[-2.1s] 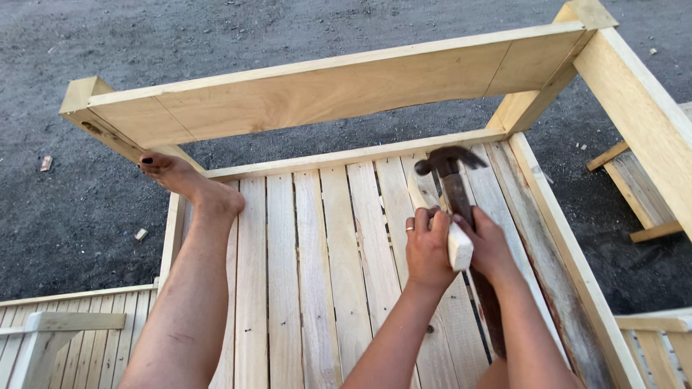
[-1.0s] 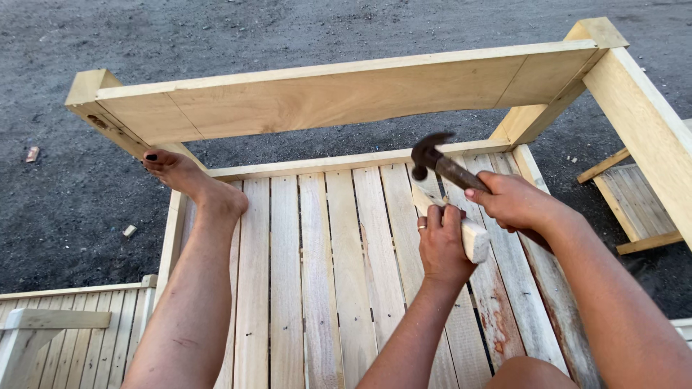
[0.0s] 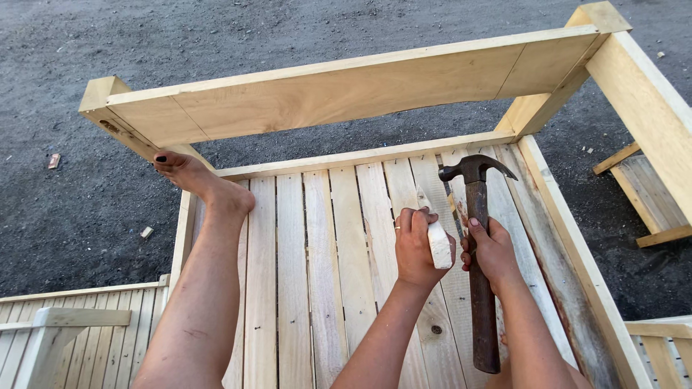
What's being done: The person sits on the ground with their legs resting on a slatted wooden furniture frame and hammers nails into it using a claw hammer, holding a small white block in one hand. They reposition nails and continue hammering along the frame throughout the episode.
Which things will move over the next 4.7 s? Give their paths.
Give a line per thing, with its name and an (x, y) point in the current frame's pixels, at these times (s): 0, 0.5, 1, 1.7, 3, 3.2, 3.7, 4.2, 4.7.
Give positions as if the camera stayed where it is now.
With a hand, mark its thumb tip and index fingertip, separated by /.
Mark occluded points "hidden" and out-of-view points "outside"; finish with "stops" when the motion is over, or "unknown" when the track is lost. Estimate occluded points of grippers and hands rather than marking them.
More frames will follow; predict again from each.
claw hammer: (479, 232) (465, 227) (433, 188) (462, 208) (448, 196) (448, 175) (451, 170) (461, 178) (454, 181)
pale wooden block: (435, 234) (430, 239) (420, 231) (426, 240) (391, 224) (391, 225) (381, 218) (378, 218) (374, 218)
left hand: (445, 235)/(432, 218) (439, 235)/(428, 219) (427, 231)/(416, 215) (435, 240)/(424, 222) (404, 224)/(388, 212) (402, 223)/(387, 211) (391, 218)/(374, 208) (388, 217)/(370, 209) (384, 218)/(366, 210)
right hand: (471, 220)/(468, 229) (453, 224)/(461, 238) (424, 187)/(437, 187) (449, 201)/(457, 214) (438, 192)/(450, 197) (437, 174)/(448, 178) (438, 170)/(450, 173) (449, 178)/(462, 184) (437, 183)/(452, 186)

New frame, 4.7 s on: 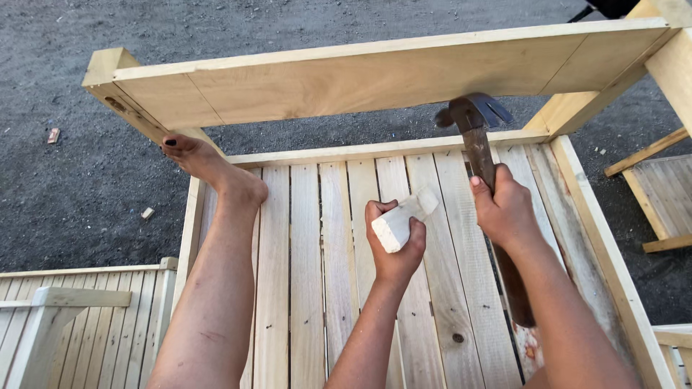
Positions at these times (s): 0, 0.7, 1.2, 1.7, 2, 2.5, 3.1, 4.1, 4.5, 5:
claw hammer: (487, 184) (450, 190) (453, 300) (454, 304) (455, 310) (457, 311) (454, 309) (526, 278) (520, 262) (482, 237)
pale wooden block: (402, 220) (419, 238) (388, 288) (365, 300) (381, 316) (383, 313) (400, 260) (452, 262) (459, 266) (473, 255)
left hand: (413, 221)/(395, 212) (431, 238)/(415, 225) (398, 288)/(379, 279) (370, 294)/(353, 290) (391, 313)/(374, 299) (395, 303)/(383, 290) (412, 255)/(398, 243) (466, 257)/(458, 246) (472, 261)/(463, 246) (483, 254)/(474, 234)
right hand: (469, 185)/(483, 188) (438, 181)/(450, 193) (443, 288)/(458, 297) (443, 297)/(460, 304) (443, 305)/(458, 312) (444, 303)/(461, 311) (443, 295)/(454, 305) (515, 260)/(512, 272) (508, 245)/(513, 259) (472, 231)/(483, 229)

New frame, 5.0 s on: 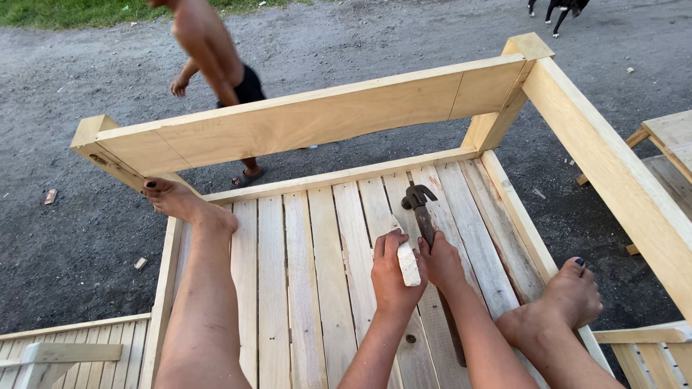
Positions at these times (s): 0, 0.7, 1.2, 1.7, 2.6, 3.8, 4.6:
claw hammer: (431, 244) (434, 246) (433, 246) (433, 250) (445, 236) (435, 212) (421, 210)
pale wooden block: (405, 256) (414, 272) (413, 253) (416, 282) (398, 284) (409, 267) (393, 265)
left hand: (415, 254)/(404, 238) (417, 247)/(405, 224) (410, 242)/(398, 216) (408, 244)/(398, 223) (403, 239)/(392, 224) stops
right hand: (421, 240)/(432, 237) (421, 239)/(435, 242) (419, 240)/(432, 233) (423, 250)/(432, 254) (434, 228)/(438, 239) (427, 215)/(441, 217) (410, 204)/(425, 207)

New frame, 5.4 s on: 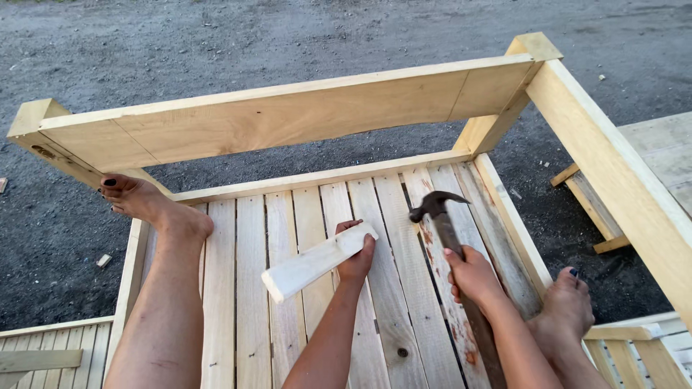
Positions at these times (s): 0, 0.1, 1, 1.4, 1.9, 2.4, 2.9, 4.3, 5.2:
claw hammer: (457, 264) (475, 264) (482, 271) (522, 245) (602, 274) (562, 272) (562, 269) (488, 294) (489, 292)
pale wooden block: (320, 260) (328, 264) (410, 232) (456, 219) (491, 197) (474, 196) (471, 197) (428, 205) (452, 205)
left hand: (370, 235)/(359, 221) (377, 242)/(365, 228) (439, 227)/(426, 209) (461, 223)/(448, 204) (473, 216)/(462, 196) (467, 215)/(452, 196) (460, 214)/(447, 197) (449, 221)/(431, 198) (463, 216)/(440, 181)
right hand: (444, 247)/(449, 260) (463, 252)/(464, 265) (474, 257)/(479, 267) (510, 239)/(511, 251) (580, 282)/(573, 283) (546, 281)/(543, 292) (546, 273)/(542, 284) (570, 273)/(556, 288) (571, 267)/(561, 279)

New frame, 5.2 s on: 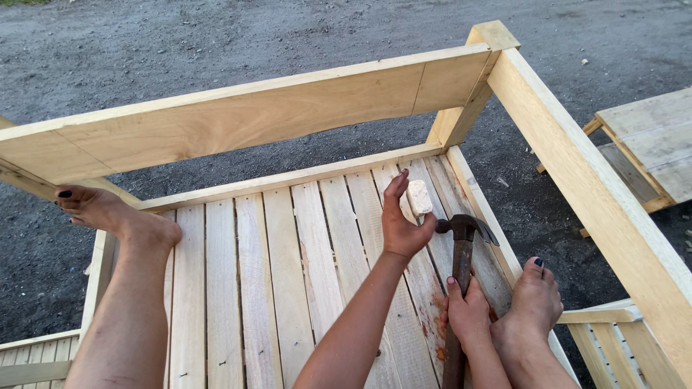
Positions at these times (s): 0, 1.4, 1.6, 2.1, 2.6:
claw hammer: (460, 284) (411, 200) (412, 196) (406, 203) (400, 192)
left hand: (430, 209)/(405, 175) (437, 209)/(427, 172) (441, 205)/(431, 171) (450, 200)/(439, 171) (451, 196)/(441, 169)
right hand: (536, 256)/(530, 268) (545, 256)/(549, 272) (545, 256)/(551, 272) (546, 256)/(551, 272) (394, 185)/(410, 193)

